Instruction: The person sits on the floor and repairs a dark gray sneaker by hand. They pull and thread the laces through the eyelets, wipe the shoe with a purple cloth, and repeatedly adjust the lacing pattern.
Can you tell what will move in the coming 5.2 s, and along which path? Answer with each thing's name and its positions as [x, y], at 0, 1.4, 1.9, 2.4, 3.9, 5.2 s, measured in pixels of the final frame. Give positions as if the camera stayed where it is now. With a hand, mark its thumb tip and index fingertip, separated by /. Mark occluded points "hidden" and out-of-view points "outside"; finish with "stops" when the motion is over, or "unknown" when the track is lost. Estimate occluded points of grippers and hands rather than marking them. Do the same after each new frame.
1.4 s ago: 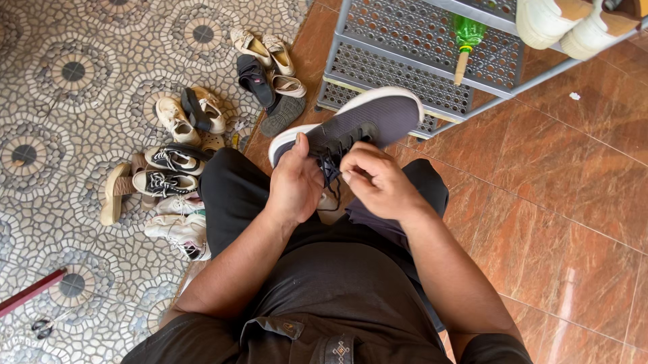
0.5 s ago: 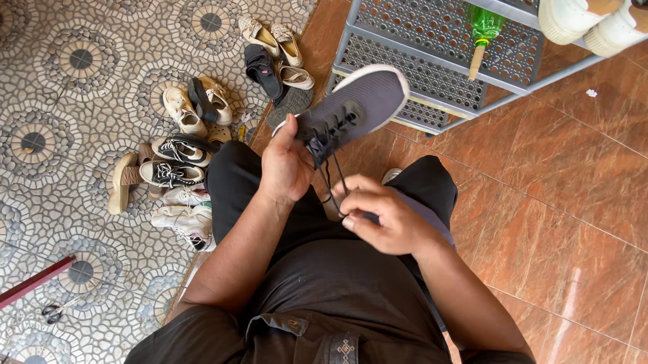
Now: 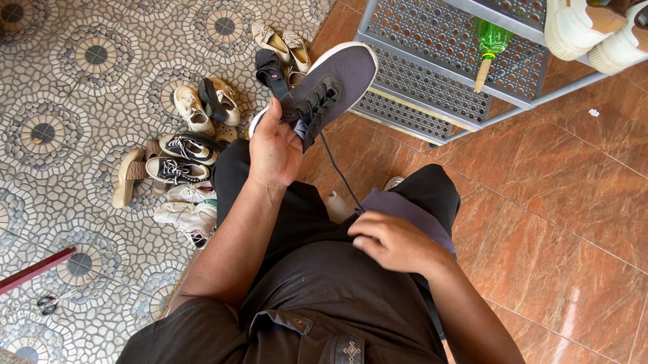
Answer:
dark gray sneaker with white sole: [319, 96] [349, 123] [313, 112] [352, 169] [366, 147] [337, 142]
black shoelace: [334, 162] [355, 166] [358, 157] [340, 132] [360, 170] [351, 168]
left hand: [271, 99]/[300, 92] [331, 132]/[332, 160] [305, 115]/[308, 144] [326, 148]/[351, 152] [350, 159]/[350, 183] [322, 143]/[331, 156]
right hand: [356, 241]/[351, 234] [364, 194]/[371, 205] [407, 209]/[398, 216] [375, 131]/[367, 124] [389, 165]/[389, 168] [382, 188]/[379, 195]

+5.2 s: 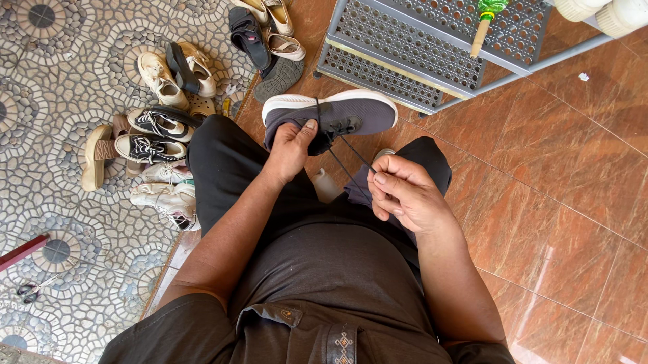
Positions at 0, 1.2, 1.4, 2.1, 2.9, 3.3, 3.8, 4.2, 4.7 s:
dark gray sneaker with white sole: [329, 119] [339, 133] [345, 140] [309, 89] [353, 115] [349, 122] [346, 121] [346, 129] [346, 123]
black shoelace: [346, 152] [335, 136] [334, 134] [330, 150] [359, 124] [349, 138] [352, 130] [349, 152] [352, 139]
left hand: [314, 121]/[322, 135] [323, 131]/[328, 141] [315, 126]/[325, 132] [261, 86]/[280, 84] [310, 126]/[311, 151] [306, 108]/[321, 107] [315, 113]/[325, 117] [315, 114]/[325, 114] [316, 117]/[328, 113]
right hand: [379, 174]/[376, 182] [336, 156]/[338, 153] [334, 169]/[338, 172] [387, 232]/[378, 237] [355, 139]/[361, 134] [359, 179]/[360, 181] [344, 146]/[352, 148] [356, 174]/[357, 172] [343, 168]/[349, 169]

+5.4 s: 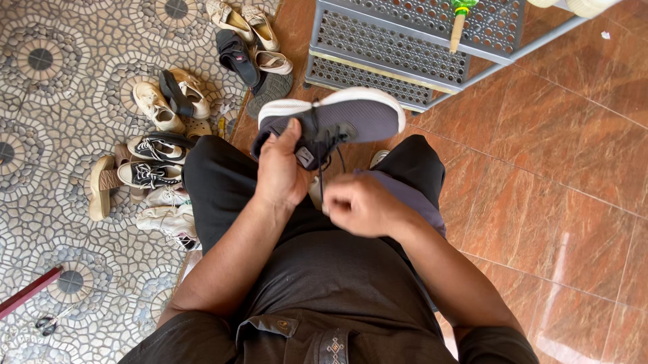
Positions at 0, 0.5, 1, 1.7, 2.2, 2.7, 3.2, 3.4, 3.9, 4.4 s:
dark gray sneaker with white sole: [329, 123] [308, 110] [280, 93] [253, 74] [302, 120] [320, 123] [300, 119] [292, 114] [269, 112] [331, 141]
black shoelace: [326, 162] [324, 158] [311, 152] [297, 138] [329, 134] [340, 142] [335, 147] [339, 145] [332, 156] [365, 104]
left hand: [293, 120]/[303, 115] [268, 101]/[278, 93] [232, 88]/[247, 78] [204, 73]/[216, 63] [296, 125]/[304, 117] [300, 125]/[311, 124] [288, 124]/[296, 119] [292, 121]/[299, 118] [277, 121]/[279, 111] [295, 131]/[310, 132]
right hand: [331, 209]/[336, 210] [337, 212]/[345, 210] [344, 213]/[353, 213] [351, 205]/[348, 188] [326, 145]/[329, 144] [337, 162]/[338, 146] [369, 155]/[364, 160] [370, 165]/[367, 177] [380, 191]/[374, 201] [440, 70]/[428, 34]

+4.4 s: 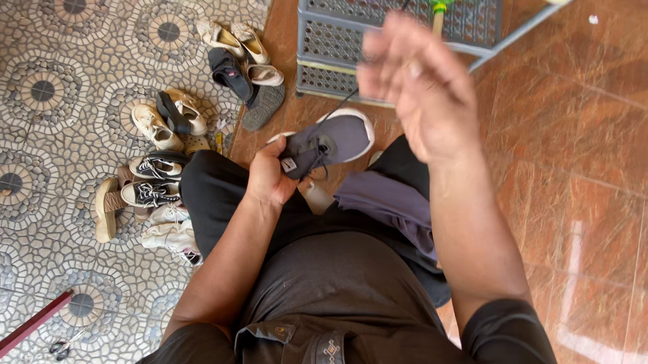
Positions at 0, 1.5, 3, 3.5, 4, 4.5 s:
dark gray sneaker with white sole: [319, 144] [313, 145] [299, 137] [275, 133] [252, 128] [314, 161]
black shoelace: [339, 106] [323, 148] [332, 159] [325, 160] [313, 157] [323, 102]
left hand: [282, 137]/[297, 137] [313, 153]/[317, 151] [298, 145]/[303, 146] [293, 145]/[296, 137] [270, 134]/[274, 127] [294, 149]/[304, 150]
right hand: [408, 66]/[393, 32] [333, 166]/[332, 166] [380, 162]/[372, 165] [372, 177]/[367, 187] [368, 204]/[360, 216] [368, 54]/[349, 48]

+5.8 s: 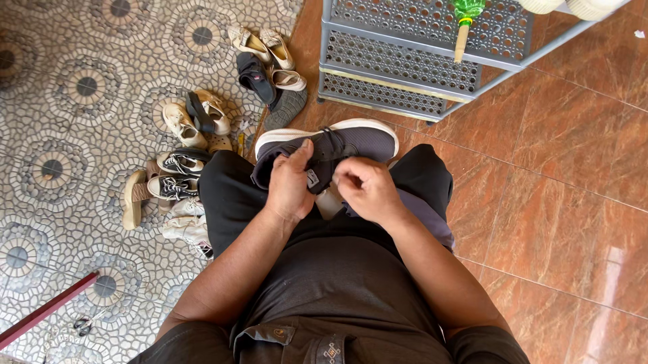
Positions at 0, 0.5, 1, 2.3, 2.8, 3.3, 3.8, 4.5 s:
dark gray sneaker with white sole: [324, 150] [339, 156] [348, 146] [328, 149] [323, 159] [310, 152] [290, 155] [308, 146]
black shoelace: [334, 150] [348, 155] [359, 190] [353, 190] [335, 178] [332, 166] [327, 141] [320, 130]
purple cloth: [420, 214] [420, 214] [420, 214] [420, 214] [418, 209] [565, 196] [424, 142] [428, 147]
left hand: [307, 140]/[319, 141] [316, 150]/[329, 149] [300, 131]/[324, 130] [304, 162]/[310, 146] [283, 143]/[306, 140] [272, 139]/[306, 134] [303, 178]/[320, 166] [258, 153]/[282, 140]
right hand: [338, 176]/[336, 178] [351, 185]/[361, 180] [372, 268]/[379, 271] [405, 241]/[418, 216] [449, 225]/[453, 215] [588, 210]/[604, 188] [429, 139]/[428, 109] [445, 138]/[449, 110]

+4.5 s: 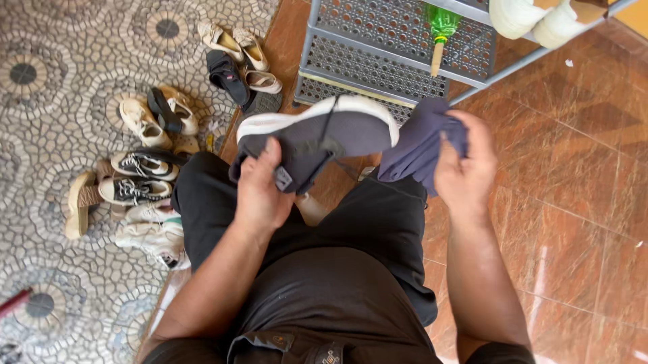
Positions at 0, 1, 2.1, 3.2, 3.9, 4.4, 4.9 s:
dark gray sneaker with white sole: [316, 142] [318, 114] [253, 85] [344, 129] [374, 165] [354, 189] [329, 178]
black shoelace: [328, 126] [324, 135] [285, 183] [357, 154] [347, 152] hidden hidden
purple cloth: [423, 145] [335, 184] [272, 244] [415, 144] [421, 176] [399, 181] [376, 167]
left hand: [269, 147]/[290, 135] [295, 147]/[296, 124] [198, 102]/[223, 85] [301, 132]/[323, 127] [349, 193]/[369, 153] [366, 162]/[349, 111] [327, 145]/[323, 135]
right hand: [440, 136]/[445, 111] [350, 159]/[346, 141] [316, 221]/[294, 206] [427, 124]/[436, 101] [398, 135]/[399, 120] [373, 157]/[370, 136] [388, 167]/[384, 160]

